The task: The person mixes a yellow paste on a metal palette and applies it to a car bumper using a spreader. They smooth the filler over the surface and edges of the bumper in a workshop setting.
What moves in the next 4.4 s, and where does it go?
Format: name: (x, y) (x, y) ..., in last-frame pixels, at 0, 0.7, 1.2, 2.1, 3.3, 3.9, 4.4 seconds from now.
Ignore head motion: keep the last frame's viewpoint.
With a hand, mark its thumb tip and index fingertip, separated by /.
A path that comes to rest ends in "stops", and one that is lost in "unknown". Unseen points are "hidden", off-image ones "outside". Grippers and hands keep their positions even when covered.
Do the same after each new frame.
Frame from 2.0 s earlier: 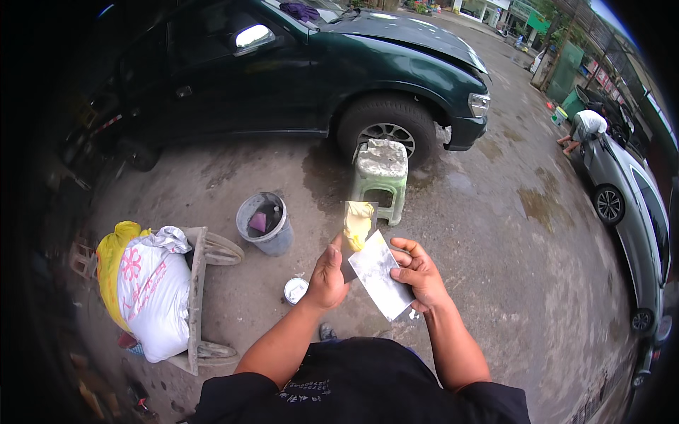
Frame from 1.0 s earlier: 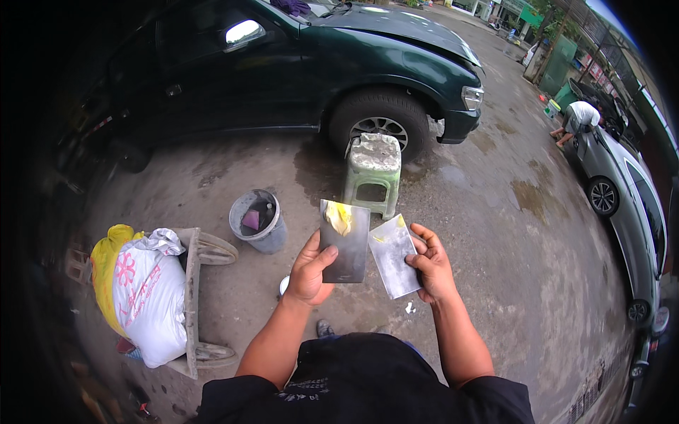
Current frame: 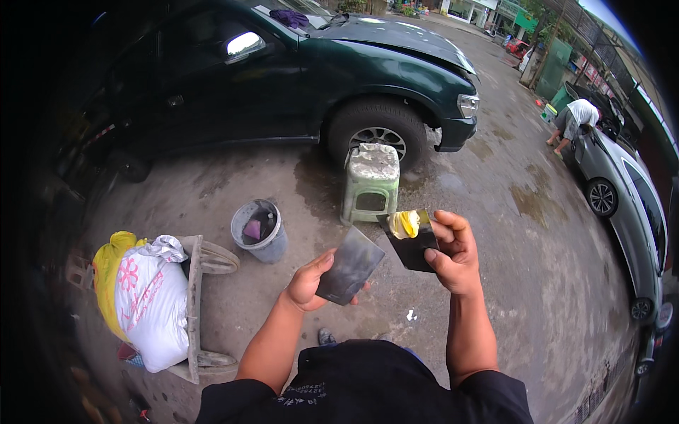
metal palette blade: (349, 267) (335, 278) (317, 313) hidden (333, 238) (328, 241) hidden
metal spreader blade: (413, 242) (397, 274) (366, 287) (392, 255) (359, 253) (403, 258) (372, 257)
left hand: (331, 254)/(358, 248) (322, 276)/(341, 262) (325, 266)/(351, 260) (349, 265)/(359, 252) (316, 238)/(336, 220) (296, 237)/(335, 218) (336, 253)/(348, 226)
right hand: (424, 258)/(430, 213) (410, 273)/(405, 239) (381, 283)/(367, 238) (406, 252)/(411, 212) (376, 272)/(352, 243) (421, 263)/(428, 225) (381, 251)/(385, 210)

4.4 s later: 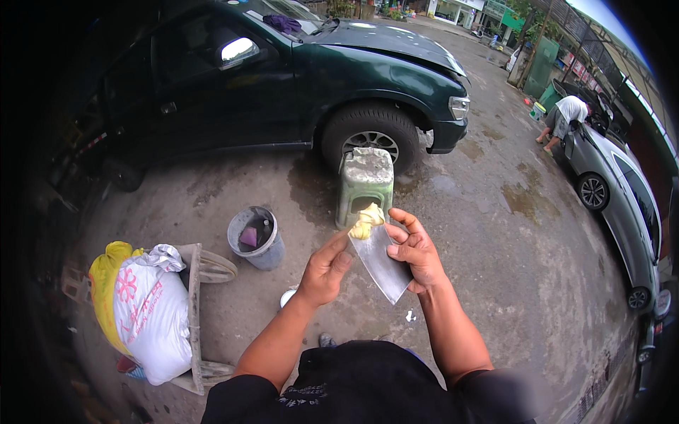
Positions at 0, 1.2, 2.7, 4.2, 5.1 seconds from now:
metal palette blade: hidden (317, 248) (359, 174) hidden (235, 100)
metal spreader blade: (380, 258) (357, 243) (400, 152) (300, 108) (243, 92)
left hand: (345, 254)/(354, 228) (292, 239)/(326, 230) (337, 168)/(362, 165) (282, 108)/(287, 104) (230, 104)/(234, 102)
right hand: (388, 251)/(390, 212) (382, 268)/(353, 241) (407, 165)/(393, 141) (303, 101)/(302, 93) (256, 91)/(243, 88)

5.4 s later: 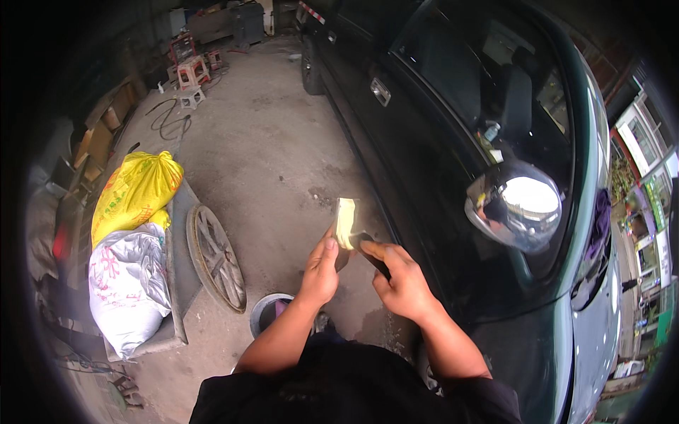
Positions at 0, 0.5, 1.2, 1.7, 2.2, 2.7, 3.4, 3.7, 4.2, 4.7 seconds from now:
metal palette blade: (345, 233) (271, 190) (232, 113) (204, 88) (211, 70) (222, 42) (221, 37) (224, 34) (224, 29) (223, 25)
metal spreader blade: (368, 250) (321, 164) (249, 73) (217, 68) (224, 52) (247, 40) (232, 21) (232, 28) (229, 24) (229, 17)
left hand: (329, 239)/(345, 223) (242, 185)/(276, 174) (216, 112)/(233, 112) (195, 88)/(204, 86) (200, 70)/(210, 71) (214, 41)/(223, 42) (214, 35)/(225, 36) (216, 33)/(225, 34) (220, 28)/(222, 30) (216, 24)/(225, 24)
right hand: (387, 273)/(374, 242) (332, 172)/(316, 150) (260, 79)/(250, 61) (223, 75)/(214, 67) (229, 57)/(219, 50) (251, 39)/(249, 33) (235, 25)/(231, 18) (236, 29)/(231, 26) (232, 25)/(228, 22) (233, 19)/(227, 16)

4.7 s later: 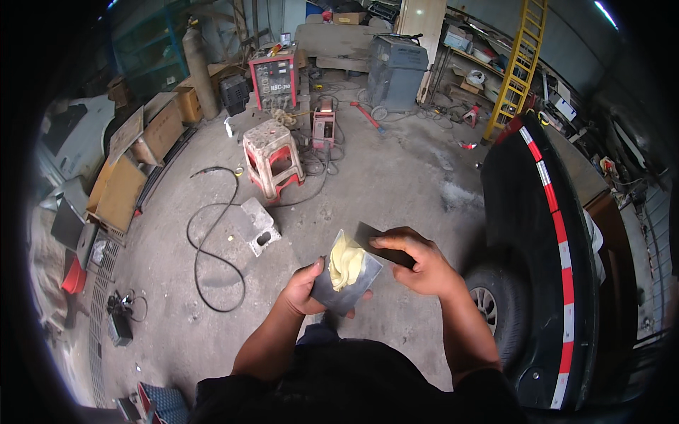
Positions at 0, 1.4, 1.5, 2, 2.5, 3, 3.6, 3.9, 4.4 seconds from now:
metal palette blade: (346, 276) (365, 91) (365, 89) (386, 77) (415, 77) (431, 73) (446, 70) (461, 72) (471, 75)
metal spreader blade: (383, 245) (398, 92) (389, 96) (409, 92) (427, 81) (444, 73) (458, 70) (466, 72) (481, 72)
left hand: (312, 256)/(354, 254) (358, 88)/(366, 88) (361, 88)/(364, 87) (382, 78)/(386, 74) (413, 73)/(417, 74) (432, 69)/(437, 74) (443, 65)/(451, 72) (457, 68)/(462, 74) (468, 69)/(474, 76)
right hand: (398, 266)/(378, 241) (402, 97)/(403, 85) (395, 97)/(395, 87) (413, 92)/(417, 85) (431, 84)/(433, 77) (448, 74)/(453, 69) (461, 75)/(458, 67) (468, 76)/(468, 70) (482, 75)/(480, 68)

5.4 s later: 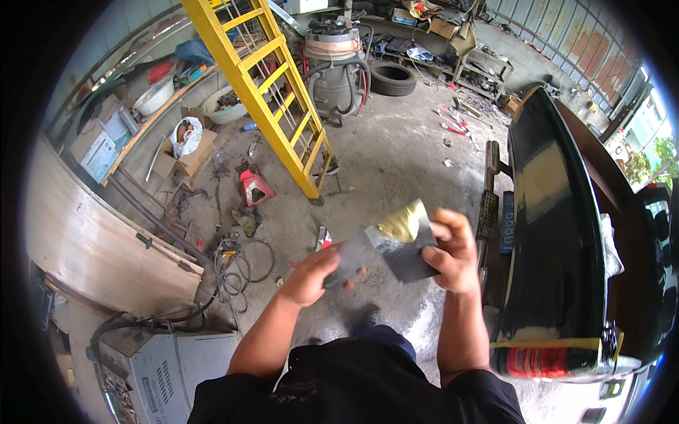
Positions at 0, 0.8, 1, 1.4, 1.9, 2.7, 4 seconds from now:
metal palette blade: (348, 261) (391, 169) (389, 148) (389, 126) (423, 125) (469, 126) (485, 114)
metal spreader blade: (406, 243) (410, 208) (409, 181) (431, 161) (431, 141) (498, 137) (471, 141)
left hand: (334, 256)/(357, 246) (381, 168)/(390, 158) (381, 146)/(392, 140) (380, 123)/(392, 120) (415, 119)/(426, 124) (463, 109)/(478, 130) (476, 100)/(490, 120)
right hand: (422, 259)/(432, 213) (422, 205)/(422, 179) (417, 179)/(421, 157) (438, 163)/(449, 149) (440, 140)/(451, 131) (499, 148)/(500, 134) (477, 143)/(492, 148)

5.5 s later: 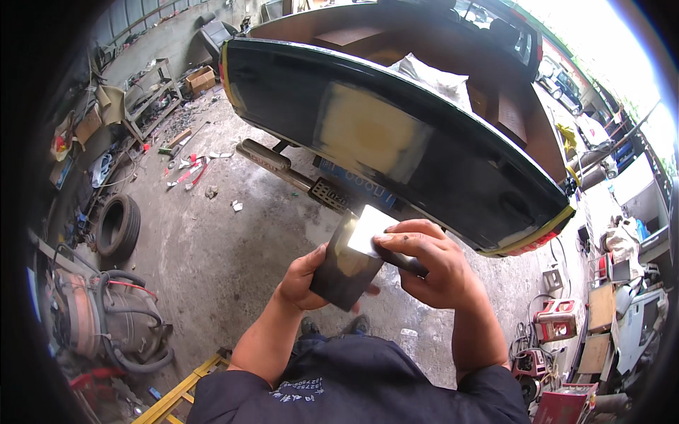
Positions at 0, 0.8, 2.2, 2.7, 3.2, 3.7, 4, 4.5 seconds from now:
metal palette blade: (345, 267) hidden (349, 272) (343, 274) (337, 277) (386, 248) (423, 243) (458, 235)
metal spreader blade: (382, 240) (404, 248) (387, 239) (385, 266) (378, 263) (453, 254) (482, 264) (490, 244)
left hand: (319, 237)/(364, 237) (354, 251)/(368, 237) (319, 244)/(366, 252) (355, 255)/(369, 225) (318, 247)/(359, 257) (364, 231)/(392, 234) (407, 225)/(429, 232) (447, 219)/(461, 225)
right hand: (409, 268)/(383, 240) (422, 245)/(426, 193) (410, 266)/(385, 234) (394, 260)/(398, 221) (399, 287)/(379, 257) (446, 272)/(454, 248) (475, 275)/(483, 257) (480, 264)/(492, 245)

